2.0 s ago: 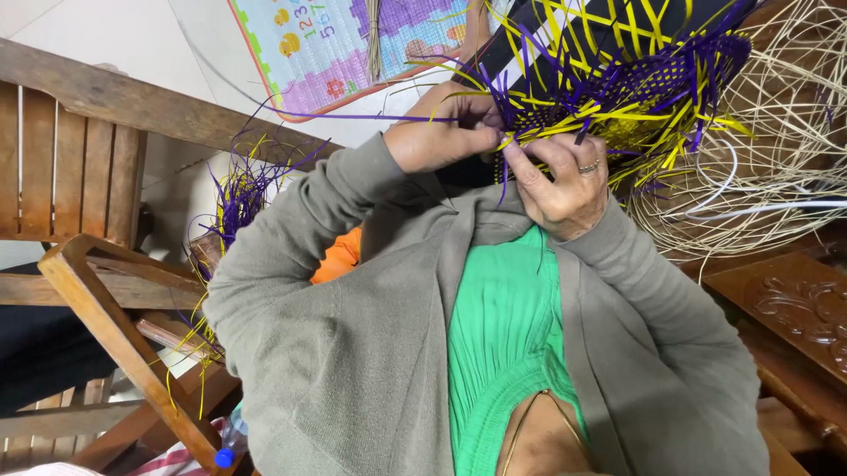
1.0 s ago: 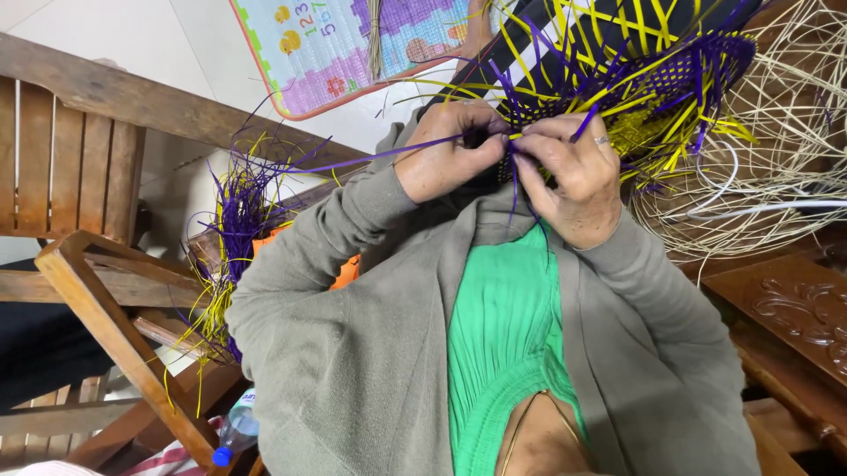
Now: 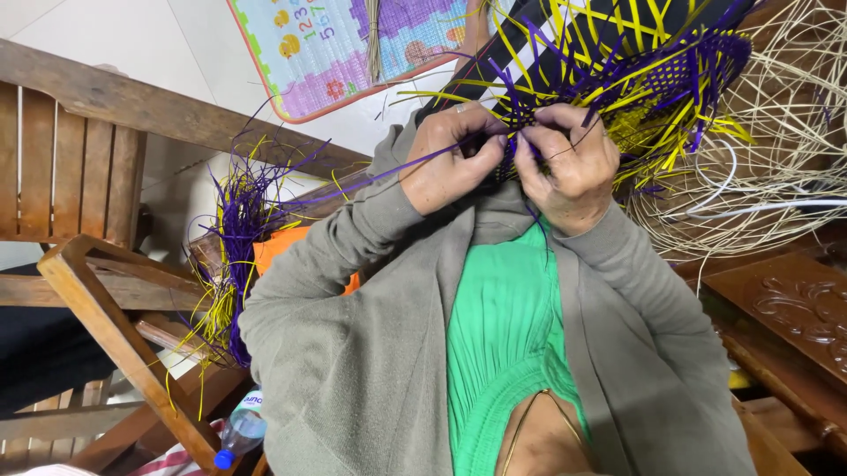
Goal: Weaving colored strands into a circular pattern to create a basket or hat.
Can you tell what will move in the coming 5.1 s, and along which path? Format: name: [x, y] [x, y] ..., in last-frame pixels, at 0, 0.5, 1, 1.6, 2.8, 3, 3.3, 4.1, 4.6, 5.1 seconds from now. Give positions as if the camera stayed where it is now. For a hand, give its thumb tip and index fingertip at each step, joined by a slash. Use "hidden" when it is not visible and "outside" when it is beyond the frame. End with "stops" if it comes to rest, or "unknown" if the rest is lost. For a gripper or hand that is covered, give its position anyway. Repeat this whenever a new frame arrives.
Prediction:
purple and yellow woven piece: [619, 100] [611, 107] [624, 100] [630, 99] [629, 99] [624, 98] [627, 99] [631, 96] [637, 101] [643, 100]
left hand: [500, 141]/[501, 144] [492, 143]/[492, 143] [500, 146]/[498, 148] [507, 136]/[502, 140] [507, 139]/[511, 133] [509, 139]/[506, 142] [517, 140]/[514, 139] [518, 142]/[522, 139] [523, 134]/[516, 145] [519, 141]/[514, 134]
right hand: [524, 131]/[527, 132] [712, 121]/[710, 136] [532, 146]/[528, 141] [524, 116]/[512, 122] [520, 144]/[521, 141] [519, 155]/[514, 149] [544, 135]/[528, 132] [529, 137]/[533, 131] [539, 134]/[535, 140] [550, 134]/[546, 130]

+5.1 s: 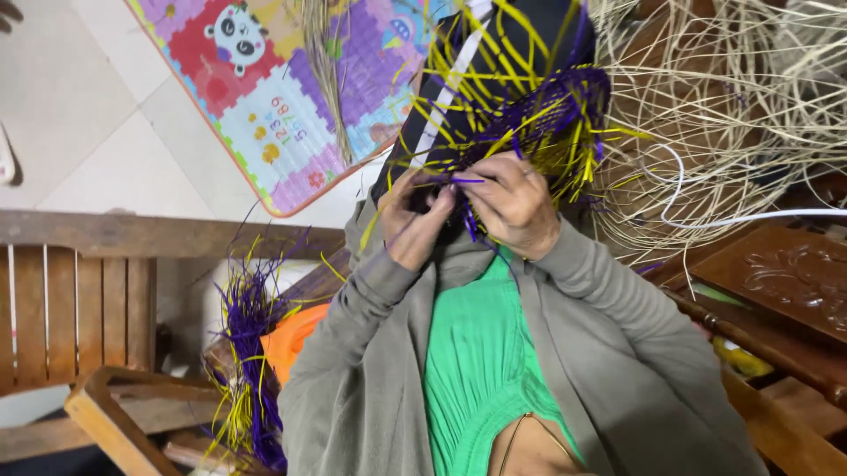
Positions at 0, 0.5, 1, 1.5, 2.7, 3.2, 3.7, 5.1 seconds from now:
purple and yellow woven piece: [536, 136] [534, 136] [520, 145] stops
left hand: [453, 192]/[447, 188] [447, 185]/[448, 186] [438, 186]/[435, 182] [433, 193]/[437, 195] [436, 189]/[437, 194] [428, 189]/[424, 205] [449, 187]/[448, 192] [433, 189]/[432, 191]
right hand: [466, 184]/[463, 181] [457, 193]/[452, 192] [452, 235]/[452, 206] [453, 207]/[447, 191] [445, 206]/[440, 202] [452, 203]/[439, 190] [469, 205]/[451, 197] [455, 173]/[459, 180]

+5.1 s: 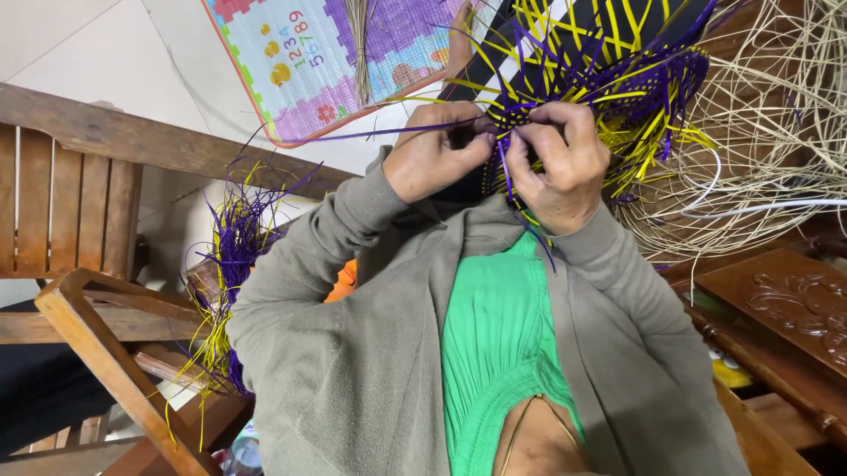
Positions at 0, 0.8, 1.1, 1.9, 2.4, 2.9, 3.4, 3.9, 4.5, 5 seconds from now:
left hand: [486, 140]/[483, 142] [490, 143]/[486, 140] [496, 146]/[483, 147] [489, 137]/[492, 134] [485, 135]/[488, 140] [504, 137]/[500, 127] [502, 144]/[505, 134] [503, 138]/[501, 146] [510, 142]/[511, 134] [508, 124]/[506, 127]
right hand: [518, 126]/[521, 134] [522, 142]/[498, 142] [508, 120]/[512, 124] [509, 132]/[510, 125] [505, 146]/[501, 146] [522, 115]/[515, 118] [516, 132]/[510, 116] [529, 115]/[519, 124] [521, 141]/[513, 120] [518, 148]/[520, 150]

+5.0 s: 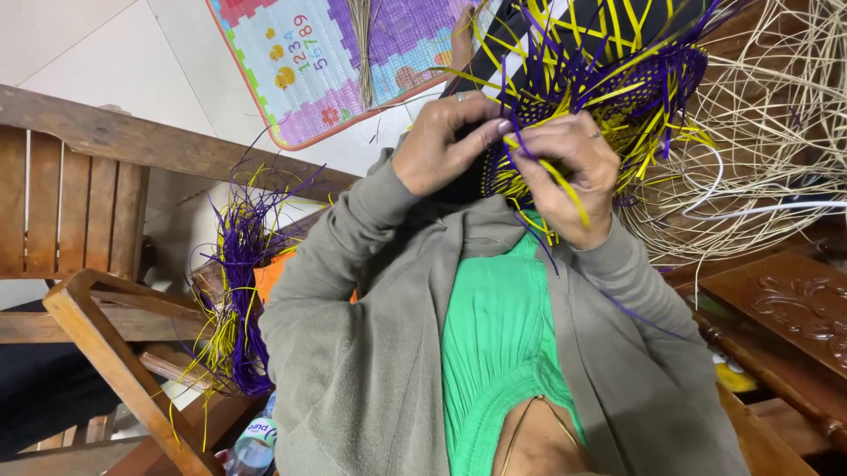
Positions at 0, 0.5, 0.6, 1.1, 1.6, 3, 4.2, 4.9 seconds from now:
left hand: [504, 126]/[502, 129] [469, 137]/[476, 131] [463, 136]/[471, 132] [479, 136]/[484, 144] [484, 136]/[485, 141] [481, 137]/[476, 139] stops
right hand: [514, 149]/[516, 151] [497, 165]/[516, 133] [496, 164]/[508, 135] [505, 139]/[495, 122] [505, 112]/[495, 117] [501, 155]/[492, 131] [501, 160]/[504, 128] [496, 169]/[500, 126]

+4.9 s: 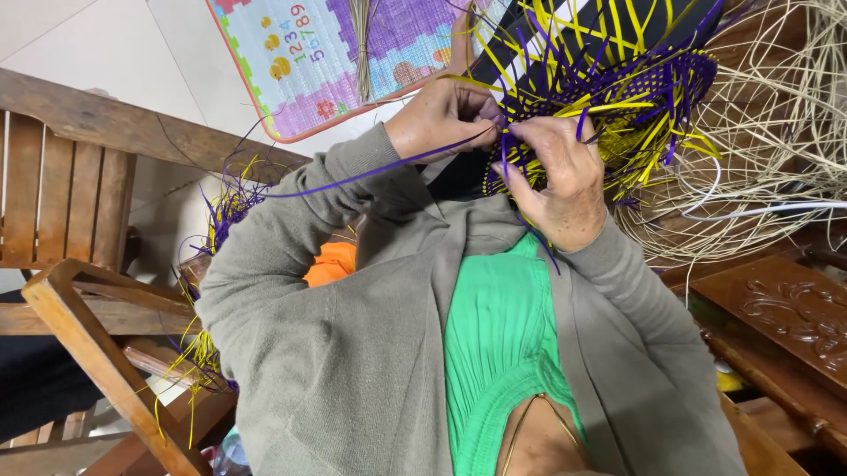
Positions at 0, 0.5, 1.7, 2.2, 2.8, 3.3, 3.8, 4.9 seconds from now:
left hand: [491, 136]/[481, 135] [494, 137]/[480, 143] [496, 140]/[485, 146] [507, 145]/[487, 143] [505, 137]/[501, 138] [499, 138]/[504, 134] [505, 138]/[499, 136] [515, 130]/[505, 128]
right hand: [506, 169]/[513, 126] [524, 132]/[529, 128] [514, 151]/[507, 138] [513, 128]/[520, 119] [510, 129]/[513, 116] [518, 133]/[516, 130] [518, 121]/[514, 124] [527, 109]/[540, 113]

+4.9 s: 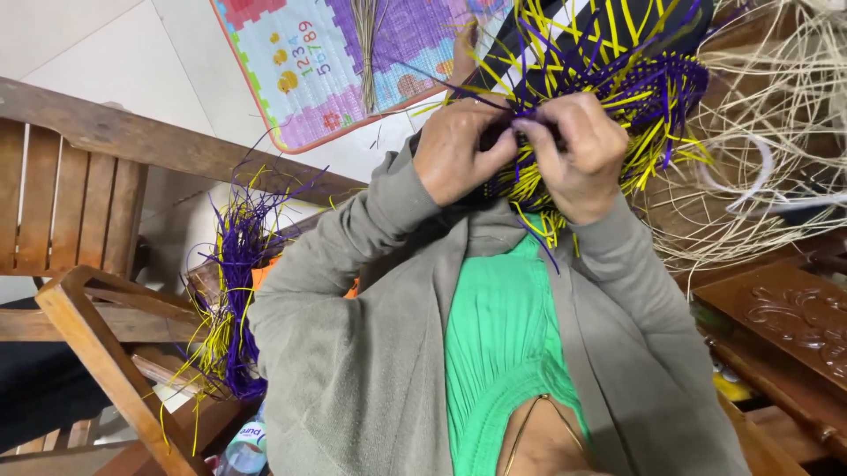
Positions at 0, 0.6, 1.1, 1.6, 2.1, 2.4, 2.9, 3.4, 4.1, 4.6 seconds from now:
left hand: [513, 134]/[504, 132] [518, 138]/[516, 136] [510, 142]/[507, 131] [520, 135]/[532, 122] [480, 137]/[489, 124] [478, 133]/[491, 128] [502, 146]/[494, 143] [495, 135]/[490, 140] [495, 127]/[485, 138] [494, 136]/[497, 131]
right hand: [525, 114]/[537, 117] [538, 115]/[532, 123] [543, 153]/[519, 144] [548, 132]/[548, 132] [506, 160]/[526, 145] [506, 155]/[513, 150] [507, 129]/[512, 96] [511, 121]/[506, 125] [510, 155]/[510, 130] [512, 153]/[509, 127]

